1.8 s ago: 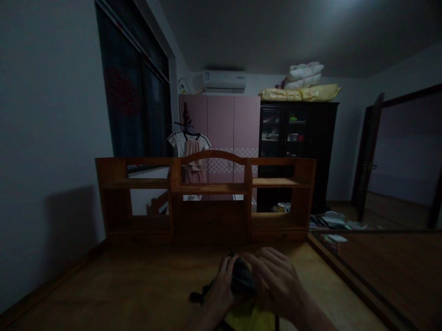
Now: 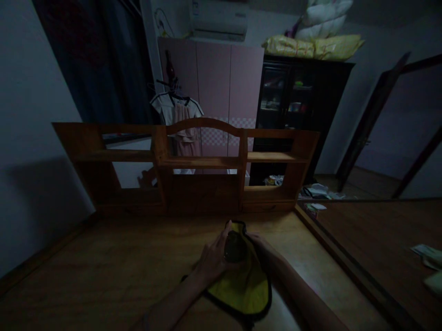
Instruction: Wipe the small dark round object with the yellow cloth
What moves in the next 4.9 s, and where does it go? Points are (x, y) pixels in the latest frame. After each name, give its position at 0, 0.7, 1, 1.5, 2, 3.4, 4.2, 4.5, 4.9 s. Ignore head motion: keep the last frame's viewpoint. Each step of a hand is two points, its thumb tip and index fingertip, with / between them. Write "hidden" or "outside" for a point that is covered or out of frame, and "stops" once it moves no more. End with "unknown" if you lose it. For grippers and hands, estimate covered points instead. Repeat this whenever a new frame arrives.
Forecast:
yellow cloth with dark trim: (242, 282) (244, 277) (244, 278) (247, 273) (243, 274) (242, 280) (241, 282) (241, 281) (240, 279)
left hand: (241, 263)/(229, 224) (240, 263)/(235, 226) (240, 261)/(235, 227) (240, 265)/(234, 227) (239, 265)/(239, 230) (242, 265)/(238, 229) (240, 266)/(234, 226) stops
right hand: (244, 234)/(237, 238) (244, 244)/(236, 235) (244, 243)/(236, 236) (248, 245)/(237, 235) (243, 247)/(236, 236) (243, 242)/(240, 240) (247, 236)/(243, 231) (243, 238)/(242, 229) (240, 244)/(236, 229)

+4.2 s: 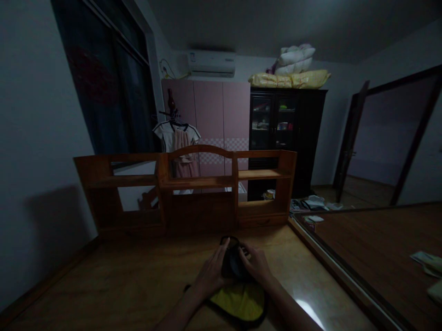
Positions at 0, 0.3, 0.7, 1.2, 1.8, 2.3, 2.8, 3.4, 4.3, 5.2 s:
right hand: (241, 250)/(238, 245) (238, 252)/(236, 244) (234, 257)/(230, 243) (237, 264)/(232, 243) (239, 255)/(232, 251) (237, 257)/(232, 255) (237, 263)/(230, 248) (239, 257)/(235, 257) (240, 258)/(235, 255) (238, 259)/(232, 252)

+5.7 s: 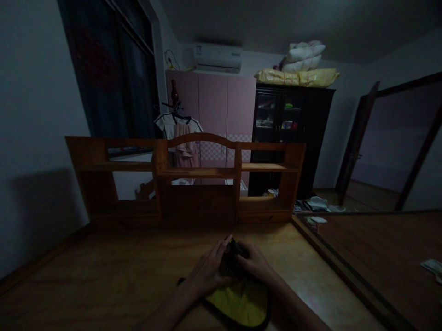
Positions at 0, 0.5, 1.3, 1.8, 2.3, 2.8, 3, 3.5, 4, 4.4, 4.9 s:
yellow cloth with dark trim: (240, 297) (239, 298) (239, 297) (233, 301) (233, 299) (233, 307) (232, 309) (231, 307) (232, 302) stops
left hand: (236, 280)/(231, 237) (233, 282)/(236, 240) (235, 282)/(233, 238) (236, 271)/(222, 233) (233, 266)/(218, 230) (233, 270)/(233, 240) (233, 269)/(235, 242) (236, 273)/(231, 237) (233, 271)/(234, 239) (237, 277)/(237, 242) (236, 267)/(225, 234)
right hand: (238, 256)/(233, 250) (238, 259)/(231, 245) (238, 252)/(235, 254) (239, 246)/(234, 250) (239, 255)/(229, 243) (235, 259)/(231, 240) (235, 255)/(230, 244) (236, 250)/(231, 247) (236, 261)/(229, 243) (235, 256)/(228, 245) (237, 243)/(232, 246)

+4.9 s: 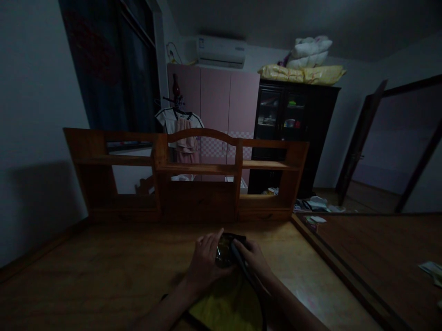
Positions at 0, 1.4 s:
yellow cloth with dark trim: (230, 298) (239, 291)
small dark round glass object: (225, 252) (250, 226)
left hand: (234, 264)/(224, 231) (256, 239)/(250, 218)
right hand: (236, 241)/(231, 243) (273, 271)/(267, 266)

